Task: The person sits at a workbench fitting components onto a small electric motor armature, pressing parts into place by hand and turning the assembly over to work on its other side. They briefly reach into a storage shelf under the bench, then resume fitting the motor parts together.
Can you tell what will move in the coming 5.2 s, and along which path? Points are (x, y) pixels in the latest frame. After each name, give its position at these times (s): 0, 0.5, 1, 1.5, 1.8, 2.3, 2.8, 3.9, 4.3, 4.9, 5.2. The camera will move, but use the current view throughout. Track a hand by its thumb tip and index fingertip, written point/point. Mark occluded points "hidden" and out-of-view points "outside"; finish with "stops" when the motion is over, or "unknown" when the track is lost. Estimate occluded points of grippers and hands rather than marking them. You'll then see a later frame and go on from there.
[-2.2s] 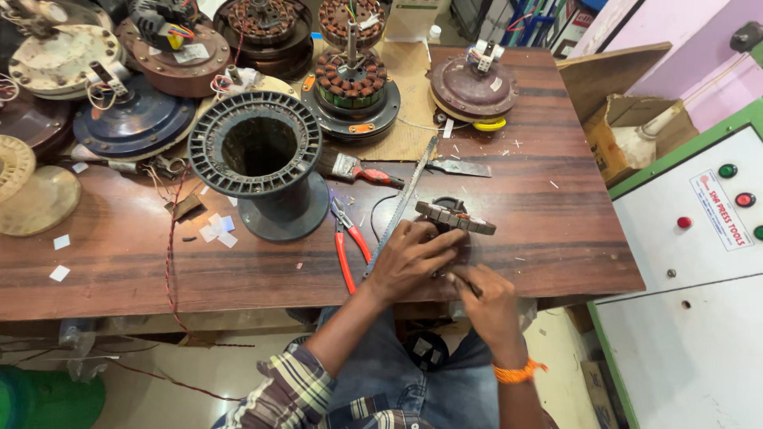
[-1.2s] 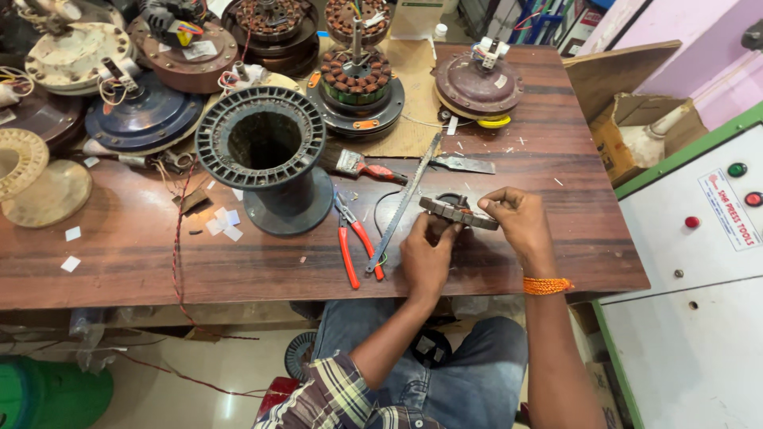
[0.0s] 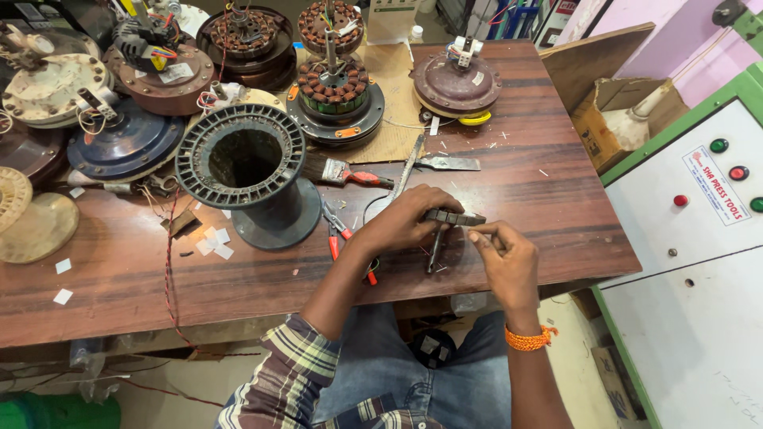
slotted metal motor armature with shaft: (451, 218) (461, 212) (454, 211) (438, 213) (438, 214) (445, 218) (447, 217) (438, 228) (419, 237) (433, 240) (449, 248)
left hand: (445, 228)/(459, 209) (448, 237)/(471, 217) (451, 250)/(451, 243) (439, 230)/(432, 232) (437, 225)/(427, 225) (441, 230)/(463, 177) (442, 228)/(459, 209) (432, 268)/(431, 253) (418, 266)/(411, 265) (422, 256)/(400, 248) (435, 254)/(472, 205)
right hand: (472, 235)/(473, 232) (459, 248)/(462, 247) (477, 251)/(480, 246) (458, 196)/(463, 193) (470, 197)/(475, 197) (486, 212)/(486, 211) (456, 247)/(460, 242) (479, 271)/(482, 264) (450, 219)/(454, 217) (482, 211)/(485, 212) (518, 203)/(516, 200)

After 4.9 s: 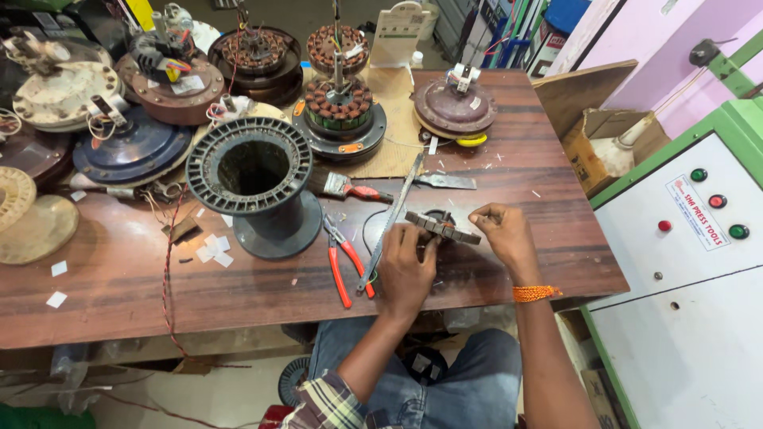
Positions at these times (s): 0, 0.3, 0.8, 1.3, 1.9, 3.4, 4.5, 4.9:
slotted metal motor armature with shaft: (442, 229) (452, 234) (455, 233) (453, 232) (453, 228) (460, 228) (457, 226) (448, 227)
left hand: (436, 239)/(423, 233) (443, 238)/(466, 207) (436, 240)/(470, 219) (453, 237)/(452, 223) (458, 292)/(462, 258) (457, 241)/(482, 191) (445, 266)/(455, 254) (456, 252)/(449, 248)
right hand: (472, 217)/(474, 218) (495, 211)/(494, 209) (490, 217)/(488, 217) (466, 252)/(468, 247) (459, 271)/(458, 263) (499, 219)/(500, 217) (467, 276)/(471, 270) (467, 226)/(474, 221)

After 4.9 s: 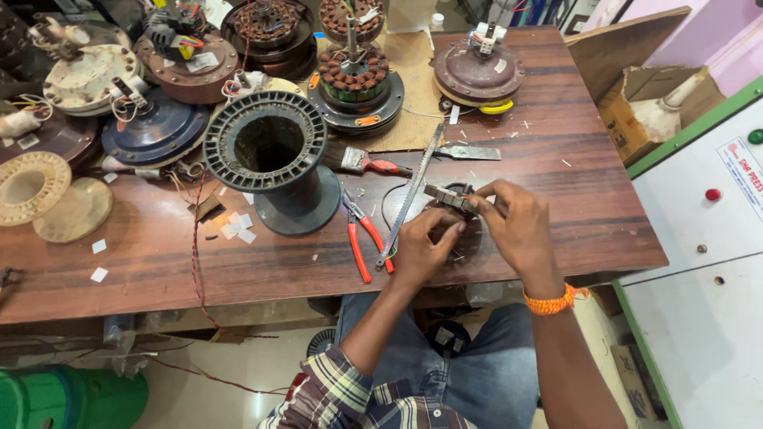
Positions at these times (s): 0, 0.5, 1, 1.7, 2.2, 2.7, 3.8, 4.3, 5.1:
slotted metal motor armature with shaft: (454, 201) (465, 197) (473, 201) (474, 203) (456, 200) (465, 198) (467, 204) (464, 199) (459, 201)
left hand: (462, 227)/(456, 222) (462, 207)/(456, 212) (471, 215)/(495, 162) (461, 231)/(480, 214) (461, 227)/(459, 222) (461, 209)/(457, 208) (462, 213)/(479, 193) (460, 249)/(469, 234) (452, 216)/(454, 216)
right hand: (473, 200)/(481, 195) (493, 183)/(497, 181) (512, 194)/(514, 195) (473, 235)/(475, 228) (477, 209)/(484, 206) (488, 184)/(492, 183) (470, 229)/(475, 224) (476, 257)/(480, 250) (469, 192)/(470, 193)

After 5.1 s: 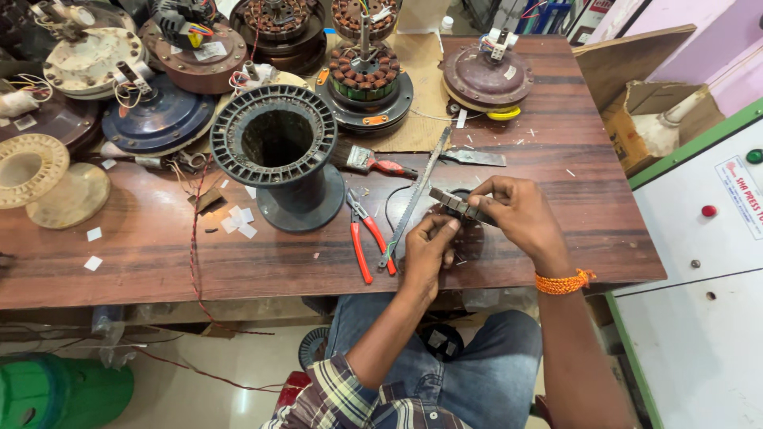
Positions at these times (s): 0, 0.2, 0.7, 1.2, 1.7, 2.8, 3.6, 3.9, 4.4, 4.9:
slotted metal motor armature with shaft: (463, 207) (467, 207) (469, 206) (473, 211) (473, 211) (471, 214) (466, 215) (470, 214) (479, 219) (474, 218)
left hand: (454, 223)/(457, 223) (458, 222)/(459, 222) (465, 219)/(456, 206) (468, 222)/(491, 171) (473, 221)/(486, 186) (469, 270)/(476, 248) (463, 232)/(457, 232) (464, 225)/(457, 225) (472, 232)/(504, 179) (472, 231)/(487, 194)
right hand: (474, 200)/(475, 201) (478, 198)/(480, 199) (510, 194)/(512, 198) (513, 225)/(508, 224) (505, 230)/(500, 228) (474, 266)/(476, 259) (485, 200)/(490, 198) (510, 197)/(511, 198) (537, 206)/(535, 205) (492, 251)/(495, 247)

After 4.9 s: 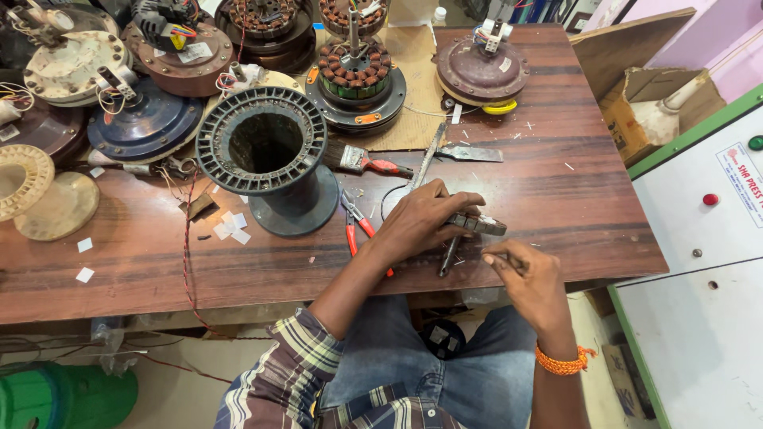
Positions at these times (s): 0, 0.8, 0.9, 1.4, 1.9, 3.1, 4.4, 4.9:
left hand: (468, 235)/(482, 196) (460, 255)/(482, 227) (459, 273)/(476, 251) (463, 248)/(462, 241) (460, 241)/(459, 236) (468, 238)/(485, 217) (460, 253)/(454, 248) (466, 230)/(465, 229)
right hand: (490, 255)/(492, 250) (464, 270)/(463, 263) (465, 272)/(468, 268) (481, 228)/(488, 222) (483, 210)/(481, 205) (499, 234)/(499, 232) (483, 224)/(490, 221) (496, 198)/(500, 197)

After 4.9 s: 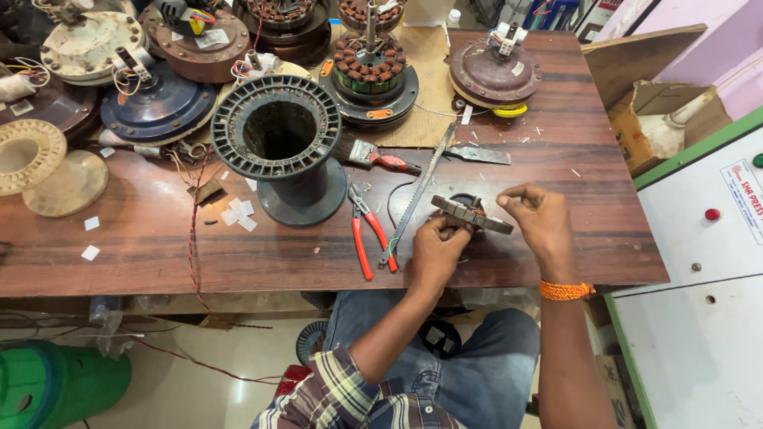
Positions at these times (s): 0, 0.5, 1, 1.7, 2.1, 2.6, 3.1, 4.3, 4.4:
slotted metal motor armature with shaft: (472, 216) (485, 224) (481, 220) (466, 217) (470, 217) (486, 222) (481, 221) (474, 219) (474, 218)
left hand: (469, 229)/(467, 229) (482, 240)/(500, 193) (479, 237)/(493, 202) (470, 245)/(468, 240) (468, 230)/(468, 230) (483, 238)/(506, 190) (478, 234)/(494, 198) (470, 234)/(469, 234) (473, 232)/(471, 230)
right hand: (500, 199)/(504, 198) (524, 209)/(523, 209) (486, 252)/(490, 247) (495, 225)/(503, 222) (493, 205)/(496, 204) (517, 209)/(517, 208) (486, 245)/(493, 242) (501, 196)/(506, 192) (508, 199)/(513, 196)

